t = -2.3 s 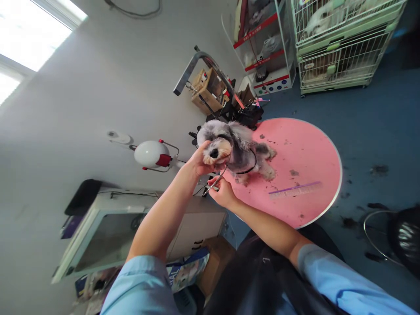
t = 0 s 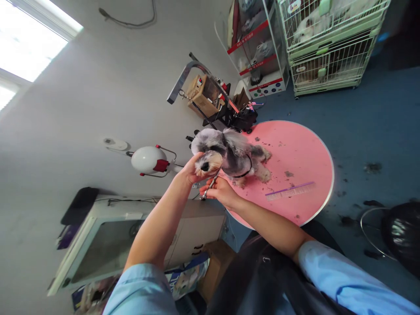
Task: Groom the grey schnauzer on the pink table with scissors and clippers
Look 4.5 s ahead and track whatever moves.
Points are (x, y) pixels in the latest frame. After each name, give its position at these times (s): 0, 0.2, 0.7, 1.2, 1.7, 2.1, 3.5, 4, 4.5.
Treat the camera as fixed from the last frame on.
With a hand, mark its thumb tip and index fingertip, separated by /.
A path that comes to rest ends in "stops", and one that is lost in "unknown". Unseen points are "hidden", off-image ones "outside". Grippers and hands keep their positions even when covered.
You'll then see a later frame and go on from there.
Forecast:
silver curved grooming scissors: (213, 182) (215, 181) (218, 177) (216, 180) (289, 196) (281, 184) (232, 223) (276, 208) (270, 183)
purple grooming comb: (290, 190) (290, 190) (290, 190) (290, 190) (290, 190) (281, 152) (236, 175) (277, 186) (277, 218)
grey schnauzer dog: hidden (224, 155) (224, 156) (224, 156) (224, 153) (212, 159) hidden (214, 161) (216, 165)
right hand: (201, 195)/(207, 185) (202, 193)/(209, 184) (204, 192)/(211, 182) (205, 191)/(211, 181) (294, 193)/(289, 189) (281, 178)/(277, 173) (225, 202)/(225, 204) (270, 199)/(269, 199) (265, 203)/(263, 191)

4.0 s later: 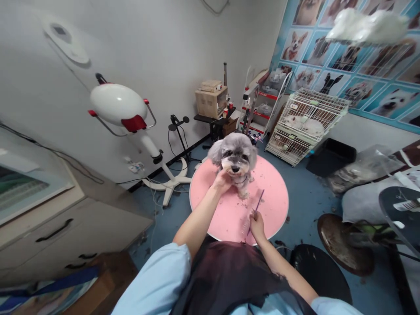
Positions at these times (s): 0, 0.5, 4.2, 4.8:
silver curved grooming scissors: (250, 224) (261, 200) (249, 195) (250, 191)
purple grooming comb: (257, 206) (252, 229) stops
left hand: (234, 166)/(231, 169) (228, 171)/(226, 175) (219, 173)/(220, 171) (218, 171)/(219, 171)
right hand: (249, 214)/(246, 214) (254, 215)/(251, 205) (257, 213)/(239, 201) (260, 207)/(249, 204)

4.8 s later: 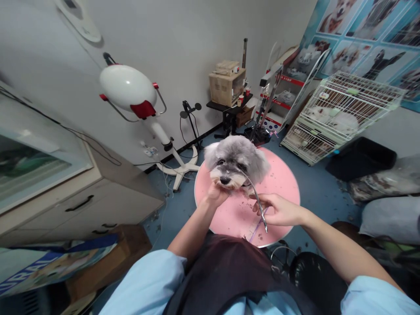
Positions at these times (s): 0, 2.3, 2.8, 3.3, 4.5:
silver curved grooming scissors: (257, 198) (281, 209) (236, 207) (282, 205) (284, 154)
purple grooming comb: (254, 230) (272, 206) (245, 189) (283, 199) hidden
grey schnauzer dog: (236, 164) (243, 158) hidden hidden hidden
left hand: (222, 172)/(223, 170) (245, 172)/(242, 171) unknown
right hand: (265, 219)/(253, 212) (265, 202)/(265, 197) (233, 196)/(231, 200) (272, 201)/(272, 205) (321, 158)/(309, 159)

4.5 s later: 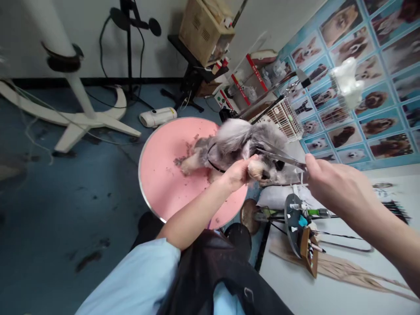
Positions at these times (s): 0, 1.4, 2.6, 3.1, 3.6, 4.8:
silver curved grooming scissors: (287, 160) (284, 154) (287, 155) (289, 148) (205, 208) (264, 187)
purple grooming comb: hidden hidden hidden (210, 214) (216, 207) (304, 182)
right hand: (322, 175)/(310, 171) (315, 165)/(306, 152) (323, 165)/(310, 154) (308, 166)/(299, 157) (205, 212)/(208, 213) (275, 179)/(270, 175)

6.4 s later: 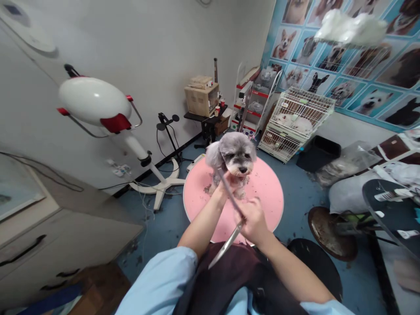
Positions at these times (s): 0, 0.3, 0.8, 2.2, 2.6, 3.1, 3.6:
silver curved grooming scissors: (228, 244) (250, 210) (250, 227) (250, 186) (257, 171) (252, 170) (252, 165)
purple grooming comb: (232, 198) (262, 189) (253, 215) (243, 219) stops
left hand: (236, 168)/(234, 171) (234, 167)/(233, 171) (227, 166)/(223, 171) (222, 165)/(220, 168) (230, 167)/(224, 172) (230, 164)/(225, 171) (230, 162)/(224, 170)
right hand: (241, 207)/(232, 199) (258, 191)/(252, 181) (248, 212)/(251, 221) (256, 199)/(247, 196) (272, 183)/(264, 184) (265, 180)/(257, 171) (267, 171)/(258, 164)

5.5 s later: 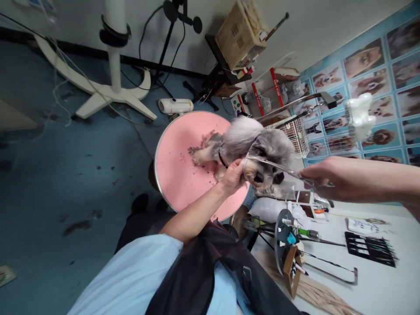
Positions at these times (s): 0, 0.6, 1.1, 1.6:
silver curved grooming scissors: (283, 169) (281, 156) (259, 183) (239, 182)
grey schnauzer dog: (247, 152) (248, 150) (259, 151) (262, 153)
left hand: (254, 166)/(245, 169) (249, 166)/(249, 164) (254, 161)/(246, 158) (259, 153)/(245, 157)
right hand: (309, 172)/(317, 172) (304, 176)/(303, 177) (247, 196)/(248, 190) (231, 190)/(235, 183)

